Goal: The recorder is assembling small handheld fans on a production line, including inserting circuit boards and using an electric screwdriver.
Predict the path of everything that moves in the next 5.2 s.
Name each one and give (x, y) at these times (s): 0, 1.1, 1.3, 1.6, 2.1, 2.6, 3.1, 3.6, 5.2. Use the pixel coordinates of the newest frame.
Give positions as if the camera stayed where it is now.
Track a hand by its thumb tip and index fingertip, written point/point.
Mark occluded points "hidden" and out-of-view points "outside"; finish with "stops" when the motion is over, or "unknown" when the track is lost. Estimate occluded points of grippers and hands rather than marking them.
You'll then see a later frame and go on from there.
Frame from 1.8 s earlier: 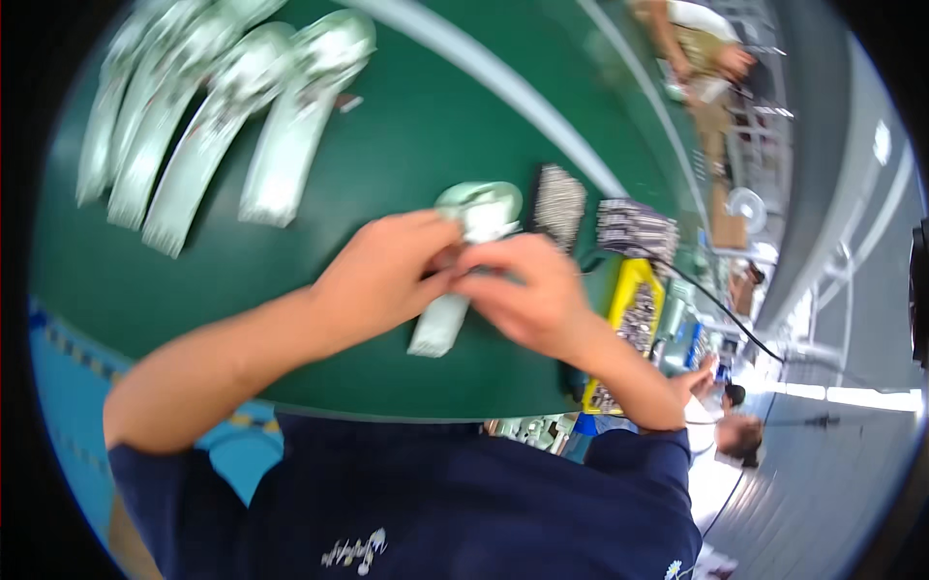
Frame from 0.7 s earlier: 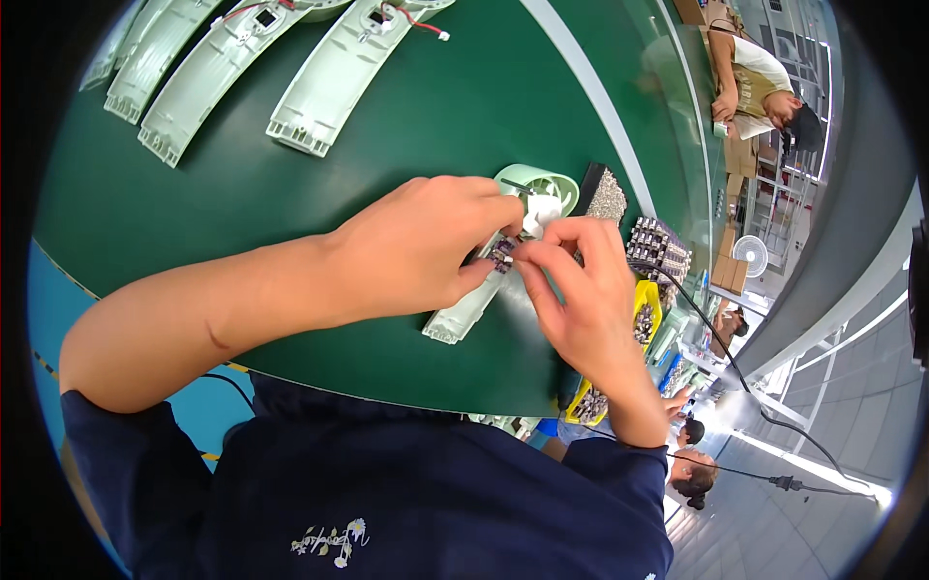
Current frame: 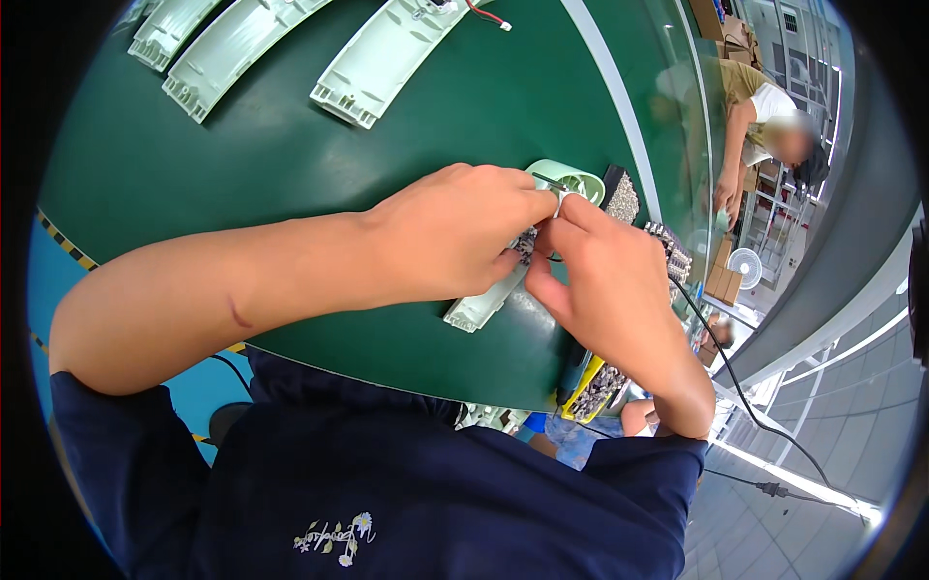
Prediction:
mint green handheld fan body: (525, 244) (533, 241) (530, 238) (529, 242) (549, 219) (641, 5) (673, 28) stops
mint green handheld fan body: (392, 43) (392, 43) (392, 43) (392, 43) (392, 43) (392, 43) (418, 19) (476, 125) (490, 185)
left hand: (505, 252)/(523, 231) (513, 250)/(545, 188) (508, 239)/(548, 173) (508, 247)/(531, 180) (526, 230)/(544, 161) (530, 169)/(546, 121) (381, 5)/outside (498, 110)/(508, 106) (532, 165)/(534, 157)
right hand: (545, 263)/(552, 249) (564, 257)/(572, 229) (570, 279)/(559, 249) (527, 275)/(501, 248) (538, 250)/(518, 226) (645, 21)/(627, 18) (673, 205)/(694, 175) (634, 315)/(638, 309) (548, 372)/(565, 334)

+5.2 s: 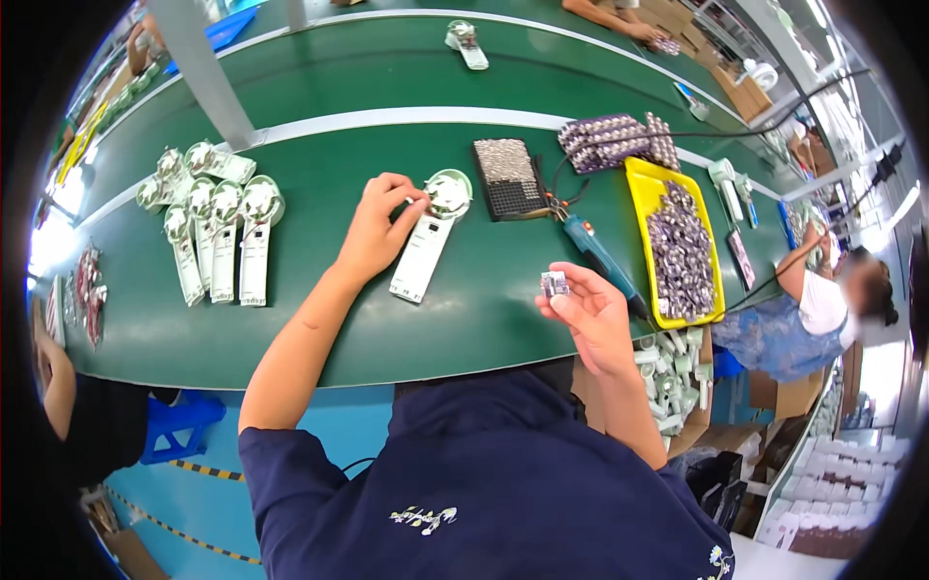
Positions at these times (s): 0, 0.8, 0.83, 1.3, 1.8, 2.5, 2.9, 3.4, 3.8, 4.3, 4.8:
mint green handheld fan body: (431, 232) (448, 235) (447, 235) (456, 253) (464, 258) (459, 259) (452, 258) (456, 258) (454, 259) (456, 256) (462, 252)
small purple circuit board: (555, 284) (518, 252) (511, 247) (474, 239) (465, 259) (462, 254) (457, 254) (461, 253) stops
teal electric screwdriver: (599, 261) (599, 261) (599, 261) (599, 261) (599, 261) (599, 261) (658, 248) (657, 165) (636, 156) (622, 147) (631, 162)
left hand: (421, 203)/(420, 198) (435, 209)/(438, 213) (434, 210)/(437, 213) (436, 225)/(438, 226) (438, 238)/(442, 238) (445, 267)/(450, 251) (443, 265)/(446, 251) (448, 263)/(448, 249) stops
right hand: (553, 297)/(549, 262) (526, 245)/(516, 239) (520, 240)/(510, 234) (483, 254)/(477, 221) (472, 275)/(470, 244) (524, 264)/(534, 222) (645, 261)/(645, 233) (702, 195)/(673, 116) (674, 177)/(649, 113) (647, 165)/(637, 108) (693, 194)/(655, 100)

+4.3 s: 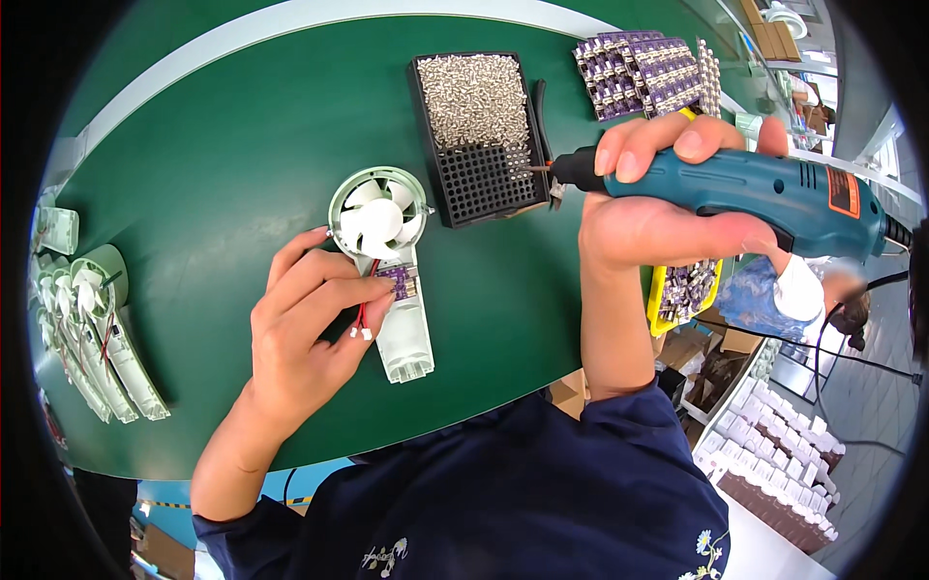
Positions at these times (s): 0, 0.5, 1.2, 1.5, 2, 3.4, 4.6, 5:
mint green handheld fan body: (390, 268) (395, 265) (399, 266) (399, 266) (415, 266) (367, 258) (387, 262) (396, 262)
small purple circuit board: (399, 281) (402, 280) (408, 279) (408, 276) (420, 277) (372, 263) (382, 275) (399, 273)
teal electric screwdriver: (737, 191) (759, 286) (581, 456) (586, 461) (641, 257) (616, 259) stops
left hand: (380, 294)/(377, 286) (380, 292)/(383, 282) (387, 298)/(389, 286) (394, 289)/(397, 277) (391, 292)/(394, 281) (351, 277)/(350, 266) (375, 282)/(360, 237) (386, 280)/(374, 250)
right hand: (774, 292)/(774, 113) (798, 414)/(864, 235) (602, 564)/(781, 421) (595, 558)/(741, 454) (611, 273)/(632, 237) (379, 294)/(355, 271) (395, 284)/(371, 267) (422, 256)/(407, 238)

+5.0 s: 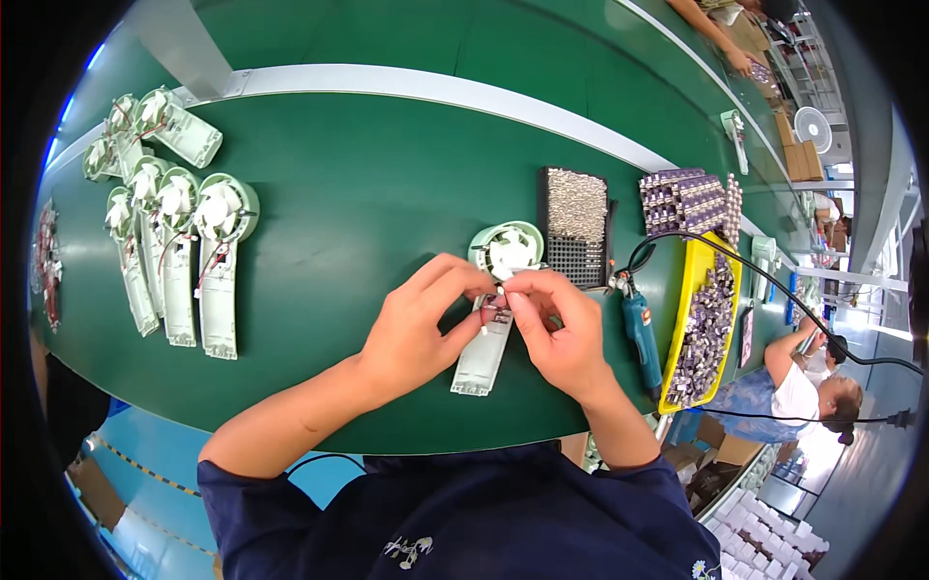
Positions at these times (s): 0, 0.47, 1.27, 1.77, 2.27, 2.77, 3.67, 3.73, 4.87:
mint green handheld fan body: (495, 302) (483, 293) (438, 305) (402, 323) (402, 325) (398, 317) (390, 339) (390, 337) (402, 333)
left hand: (481, 314)/(487, 287) (481, 316)/(491, 301) (483, 314)/(494, 303) (492, 312)/(498, 301) (500, 314)/(504, 302) (499, 312)/(495, 272) (496, 317)/(503, 264) stops
right hand: (513, 303)/(507, 287) (529, 300)/(519, 285) (547, 304)/(545, 294) (537, 313)/(537, 305) (548, 321)/(536, 304) (548, 325)/(539, 310) (520, 323)/(495, 317) (516, 322)/(495, 317) (531, 309)/(528, 302)

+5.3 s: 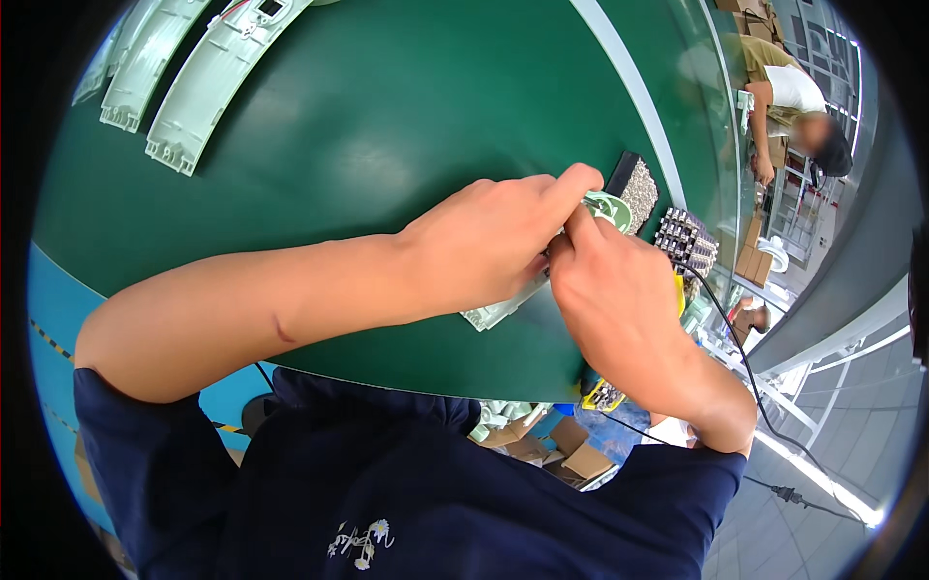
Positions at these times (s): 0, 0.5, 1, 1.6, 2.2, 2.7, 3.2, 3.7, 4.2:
mint green handheld fan body: (552, 258) (533, 253) outside (710, 155) stops
mint green handheld fan body: (218, 65) (218, 65) (218, 65) (324, 50) (492, 210) (496, 231) (464, 231) (492, 250) (495, 250)
small purple circuit board: hidden hidden hidden hidden hidden hidden (620, 312) (550, 282) (565, 291)
left hand: (540, 259)/(576, 195) (557, 256)/(588, 195) (568, 172)/(584, 136) (356, 43)/(368, 32) (516, 219)/(536, 216) (522, 250)/(545, 240) (486, 232)/(507, 232) (499, 256)/(511, 249) (500, 252)/(510, 244)
right hand: (582, 284)/(578, 261) (575, 273)/(573, 259) (662, 9)/(668, 3) (649, 312)/(663, 296) (629, 302)/(635, 299) (651, 337)/(661, 331) (627, 318)/(630, 290) (547, 298)/(555, 258) (580, 303)/(548, 279)

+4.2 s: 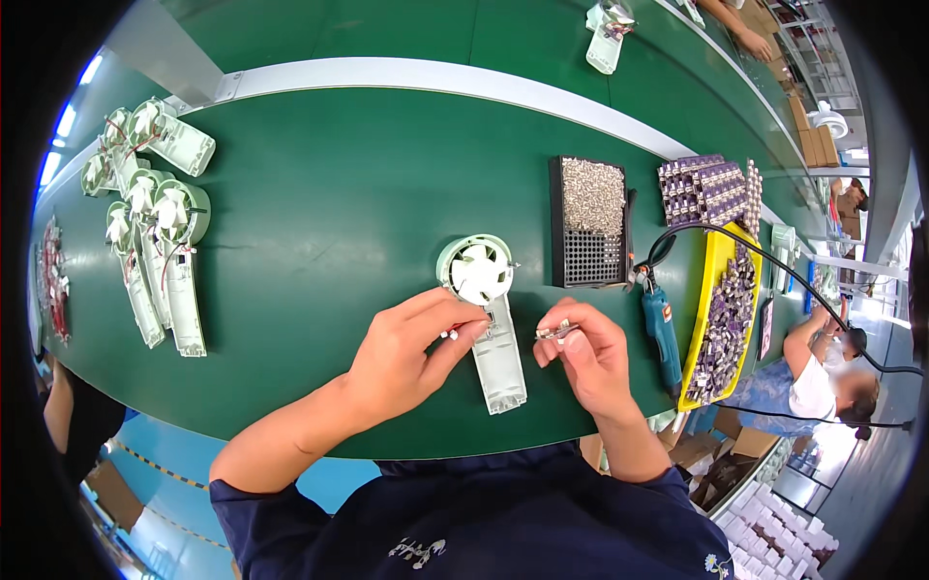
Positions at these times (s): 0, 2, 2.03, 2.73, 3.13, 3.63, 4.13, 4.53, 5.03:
small purple circuit board: (555, 332) (491, 324) (491, 325) (480, 322) (480, 323) (478, 322) (480, 322) (492, 319) (494, 321)
teal electric screwdriver: (662, 336) (662, 336) (662, 336) (639, 336) (757, 332) (755, 288) (760, 287) (739, 409) (672, 430)
right hand: (569, 339)/(539, 326) (499, 337)/(498, 311) (498, 338)/(497, 311) (634, 348)/(658, 321) (773, 342)/(779, 294) (774, 327)/(803, 261) (760, 322)/(798, 245) (750, 504)/(830, 371) (671, 524)/(781, 416)

